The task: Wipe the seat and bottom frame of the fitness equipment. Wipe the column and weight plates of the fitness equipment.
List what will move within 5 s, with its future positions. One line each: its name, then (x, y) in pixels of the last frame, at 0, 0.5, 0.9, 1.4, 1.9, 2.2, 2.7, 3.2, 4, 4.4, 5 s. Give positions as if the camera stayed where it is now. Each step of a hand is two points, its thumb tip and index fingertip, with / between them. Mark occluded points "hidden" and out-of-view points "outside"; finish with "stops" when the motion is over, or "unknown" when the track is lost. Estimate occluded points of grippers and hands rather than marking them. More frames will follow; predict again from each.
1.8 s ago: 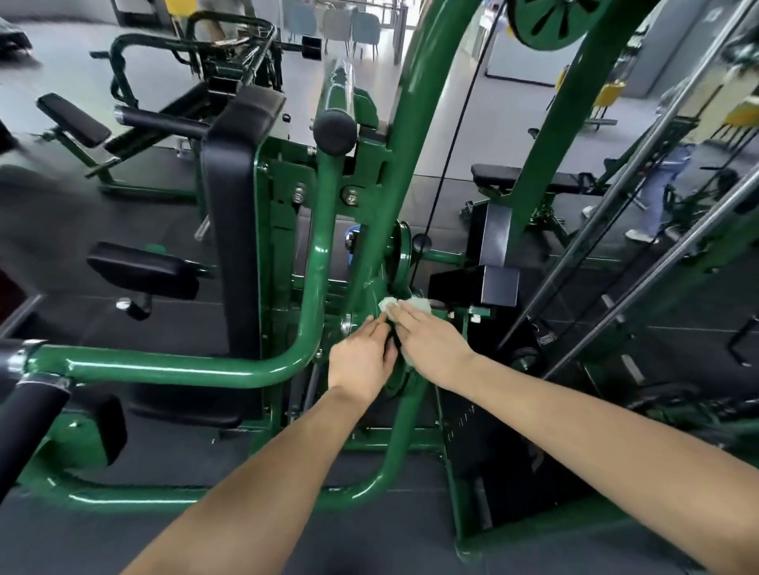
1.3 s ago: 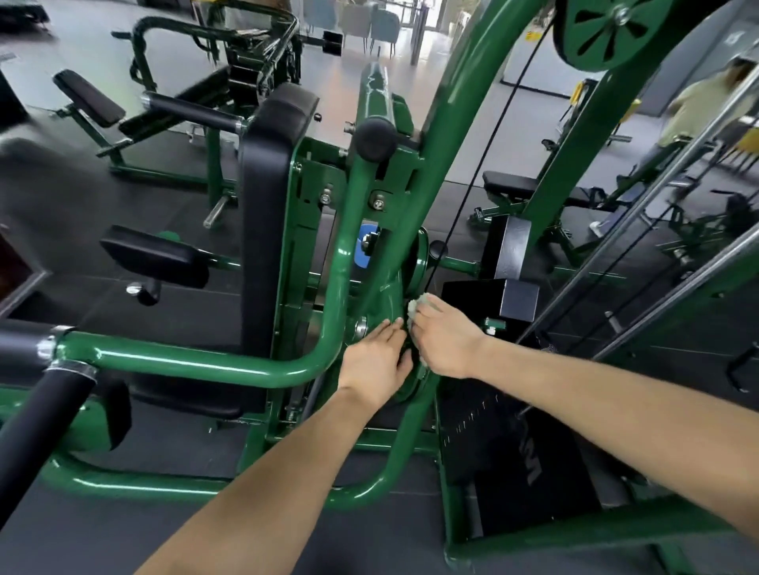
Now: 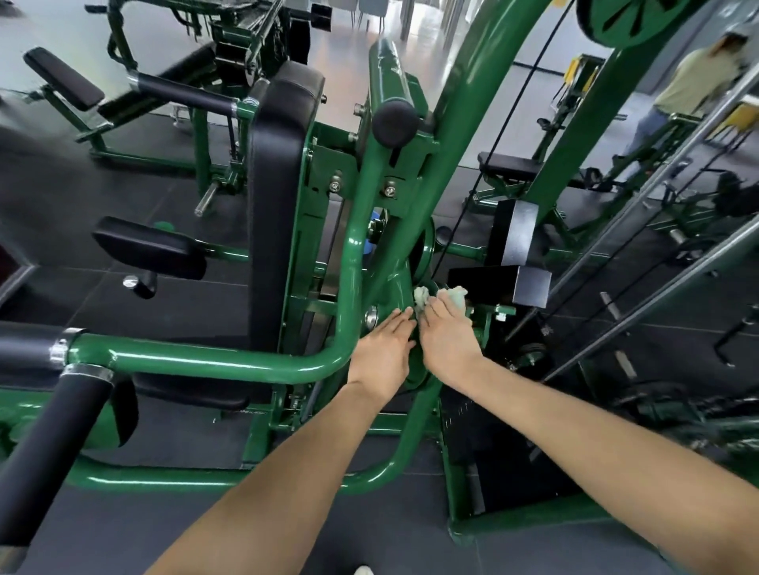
light green cleaning cloth: (441, 296) (439, 321) (442, 369) (424, 377) (424, 377) (432, 381) (474, 439) (534, 408) (539, 402) (539, 398) (553, 378)
left hand: (407, 341)/(412, 317) (398, 337)/(410, 315) (376, 411)/(387, 388) (363, 427)/(380, 415) (354, 435)/(380, 420) (397, 458)/(405, 443) (471, 454)/(469, 431) (528, 420)/(523, 396) (518, 379)/(527, 380) (518, 382)/(509, 381) (562, 371)/(551, 376)
right hand: (424, 338)/(423, 304) (447, 363)/(436, 342) (429, 406)/(421, 376) (407, 400)/(405, 378) (418, 399)/(419, 391) (413, 422)/(408, 398) (471, 454)/(494, 405) (540, 427)/(540, 422) (562, 382)/(558, 378) (570, 379)/(575, 388) (573, 377)/(564, 355)

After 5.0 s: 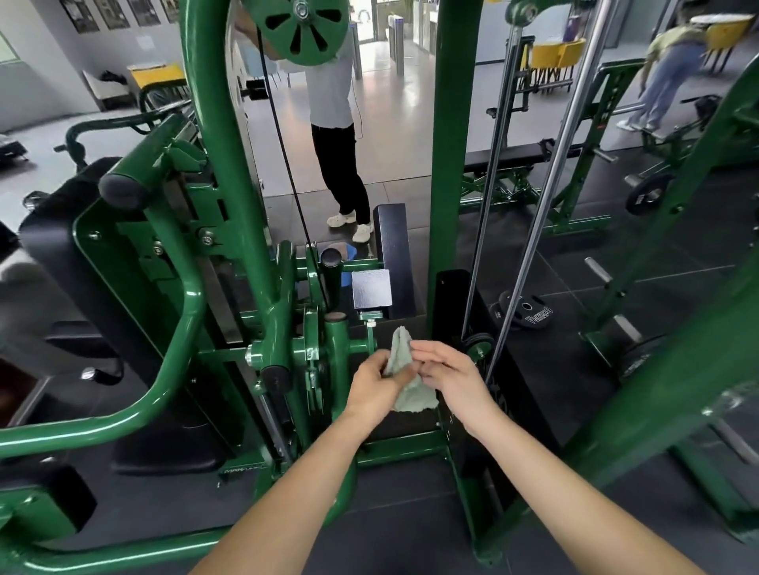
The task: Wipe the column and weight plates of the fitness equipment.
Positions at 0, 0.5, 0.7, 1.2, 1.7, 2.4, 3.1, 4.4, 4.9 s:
light green cleaning cloth: (408, 373) (441, 366) (432, 311) (420, 191) (410, 265) (410, 277) (409, 284) (389, 201) (386, 215)
left hand: (415, 364)/(410, 372) (409, 343)/(415, 335) (380, 280)/(382, 269) (384, 251)/(377, 269) (380, 244)/(376, 262) (380, 242)/(374, 252) (377, 244)/(372, 254) (373, 243)/(368, 254) (365, 234)/(365, 251)
right hand: (428, 367)/(413, 348) (446, 339)/(441, 336) (442, 293)/(438, 297) (424, 208)/(421, 201) (407, 311)/(397, 281) (405, 322)/(398, 294) (405, 324)/(401, 296) (385, 230)/(384, 205) (405, 242)/(386, 231)

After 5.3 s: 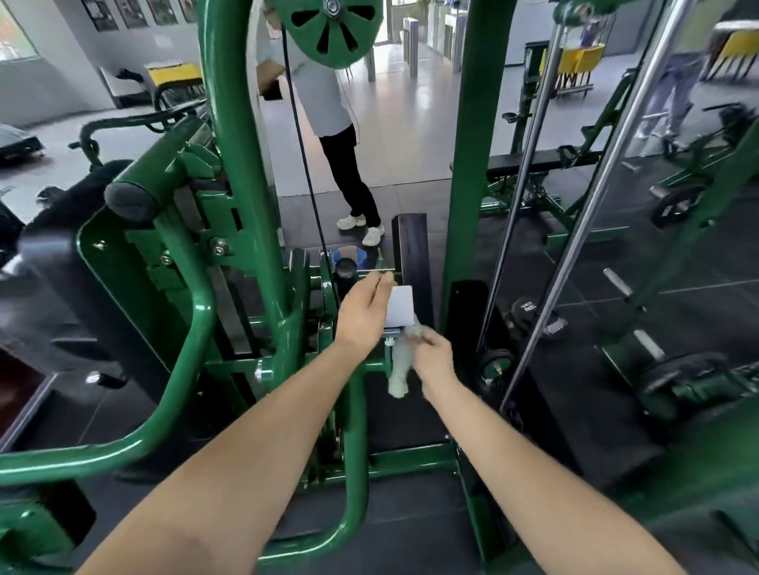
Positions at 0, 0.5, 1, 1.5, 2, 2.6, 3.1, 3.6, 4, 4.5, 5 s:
light green cleaning cloth: (402, 360) (382, 362) (377, 356) (402, 350) (384, 354) (383, 396) (372, 392) (373, 392) (374, 399) (368, 400) (370, 430)
left hand: (386, 276)/(386, 300) (386, 277)/(397, 288) (383, 279)/(393, 291) (381, 281)/(392, 293) (381, 278)/(392, 289) (341, 333)/(339, 319) (331, 373)/(334, 331) stops
right hand: (409, 343)/(401, 333) (400, 346)/(396, 338) (399, 344)/(390, 335) (404, 361)/(394, 352) (392, 391)/(384, 371) (397, 423)/(386, 408) (368, 406)/(353, 403) (367, 401)/(358, 386) (372, 391)/(364, 381) (365, 398)/(361, 388) (364, 440)/(361, 425)

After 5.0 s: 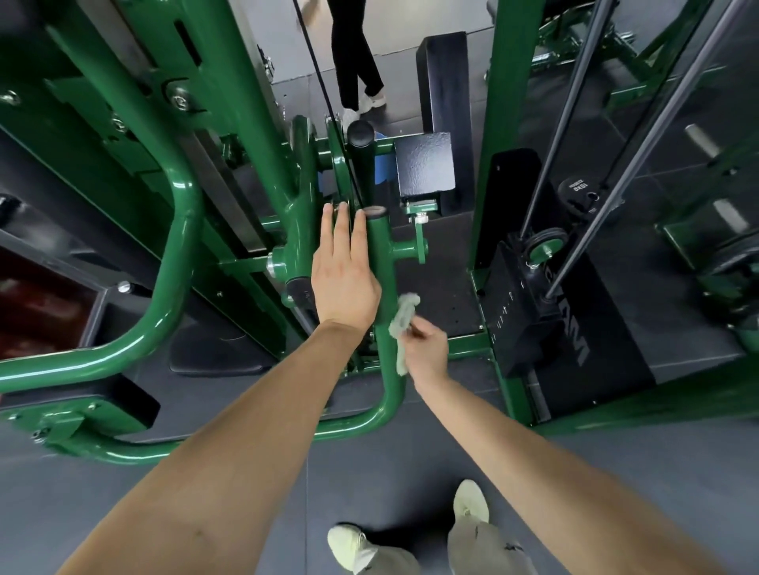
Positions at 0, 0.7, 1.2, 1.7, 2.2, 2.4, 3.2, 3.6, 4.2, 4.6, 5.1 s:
light green cleaning cloth: (403, 322) (392, 273) (404, 332) (389, 348) (402, 322) (400, 384) (385, 419) (407, 370) (395, 423) (378, 429) (367, 444)
left hand: (349, 266)/(354, 214) (350, 286)/(355, 236) (357, 356)/(369, 302) (351, 408)/(363, 360) (354, 433)/(361, 395) (349, 453)/(351, 436) (338, 436)/(335, 419) (341, 437)/(334, 419) (341, 436)/(338, 419) (343, 435)/(340, 419) (295, 438)/(301, 423)
right hand: (398, 332)/(393, 317) (398, 298)/(386, 277) (404, 350)/(390, 338) (407, 359)/(394, 349) (405, 336)/(395, 326) (406, 392)/(399, 378) (402, 418)/(393, 404) (410, 381)/(399, 368) (402, 426)/(399, 411) (385, 438)/(385, 423) (367, 450)/(368, 441)

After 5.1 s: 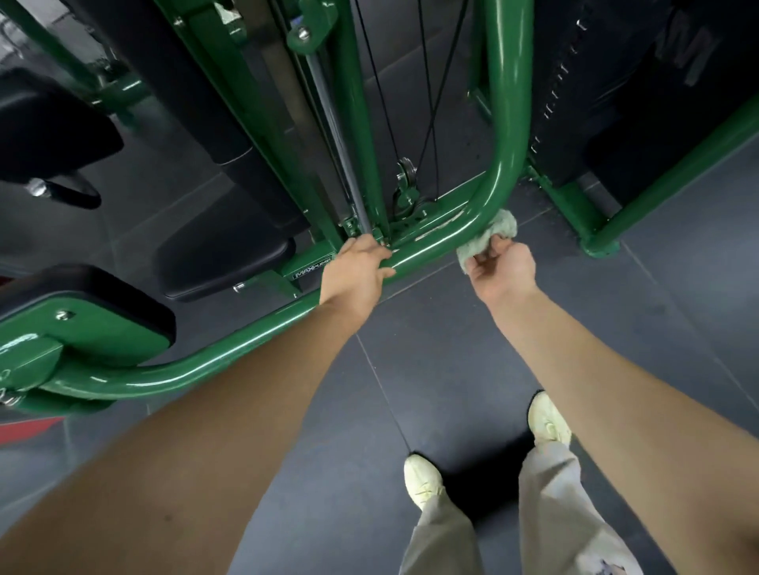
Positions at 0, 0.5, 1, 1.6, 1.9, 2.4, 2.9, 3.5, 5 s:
light green cleaning cloth: (487, 237) (365, 306) (278, 347) (262, 354) (255, 370) (140, 401) (153, 406) (48, 419) hidden
left hand: (387, 265)/(384, 248) (307, 310)/(334, 278) (238, 357)/(259, 315) (213, 393)/(212, 370) (234, 361)/(264, 369) (139, 401)/(128, 384) (136, 408)/(135, 389) (28, 457)/(21, 403) unknown
right hand: (489, 246)/(487, 233) (391, 296)/(379, 286) (274, 351)/(265, 338) (286, 348)/(270, 344) (277, 359)/(267, 357) (231, 403)/(216, 384) (214, 401)/(183, 352) (186, 421)/(172, 371) unknown

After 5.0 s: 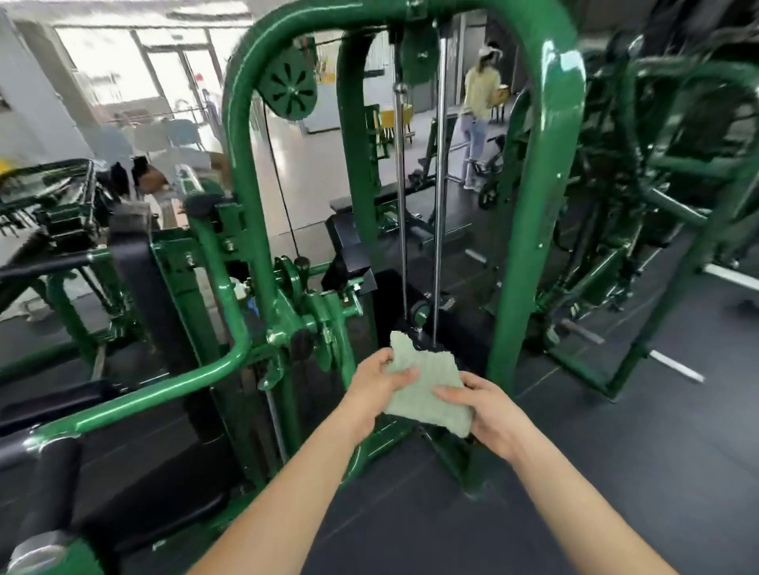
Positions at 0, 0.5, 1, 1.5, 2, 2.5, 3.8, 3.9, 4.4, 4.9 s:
light green cleaning cloth: (425, 384) (468, 267) (422, 233) (469, 65) outside outside hidden hidden outside hidden
left hand: (420, 373)/(413, 364) (470, 256)/(469, 251) (415, 215)/(413, 215) (457, 43)/(450, 41) outside outside outside outside outside outside
right hand: (436, 393)/(434, 380) (482, 263)/(469, 256) (437, 228)/(428, 223) (477, 55)/(470, 45) outside outside outside outside outside/(517, 9) outside

